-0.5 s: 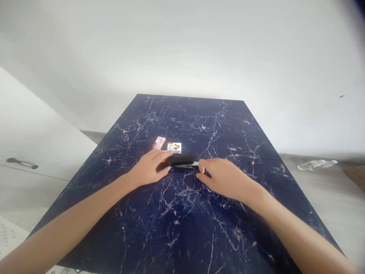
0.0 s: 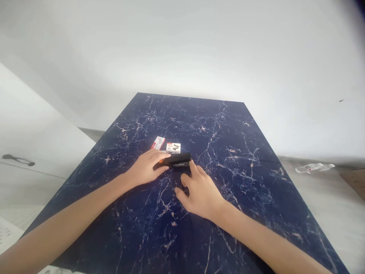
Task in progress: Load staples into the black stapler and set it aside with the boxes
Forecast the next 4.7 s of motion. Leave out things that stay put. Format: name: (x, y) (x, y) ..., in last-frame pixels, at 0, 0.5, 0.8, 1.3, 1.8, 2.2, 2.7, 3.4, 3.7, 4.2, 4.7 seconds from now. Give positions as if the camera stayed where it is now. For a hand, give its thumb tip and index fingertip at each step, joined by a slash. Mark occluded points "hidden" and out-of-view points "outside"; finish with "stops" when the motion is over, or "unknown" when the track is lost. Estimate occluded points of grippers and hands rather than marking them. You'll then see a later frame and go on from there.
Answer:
red and white staple box: hidden hidden (164, 157) (171, 166) (170, 171) (170, 171) (170, 171) (170, 171) (170, 171) hidden hidden
red and white staple box: (158, 143) (158, 143) (158, 143) (158, 143) (160, 138) (158, 140) (156, 145) (154, 152) (165, 166) (170, 169) (170, 170)
left hand: (166, 165)/(169, 156) (162, 162)/(169, 154) (157, 155)/(162, 154) (165, 165)/(170, 159) (157, 153)/(161, 143) (155, 143)/(157, 132) (149, 143)/(152, 139) (151, 159)/(158, 150) (163, 176)/(167, 155) (170, 183)/(175, 151) (167, 161)/(174, 150)
right hand: (180, 188)/(186, 187) (189, 170)/(185, 168) (188, 171)/(185, 169) (191, 171)/(187, 170) stops

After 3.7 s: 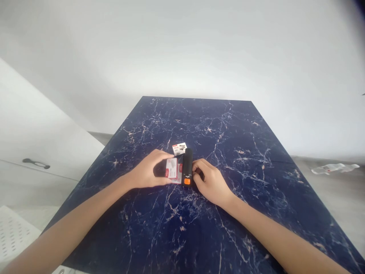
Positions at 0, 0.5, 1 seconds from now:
left hand: (169, 178)/(173, 157) (177, 186)/(181, 153) (173, 163)/(180, 152)

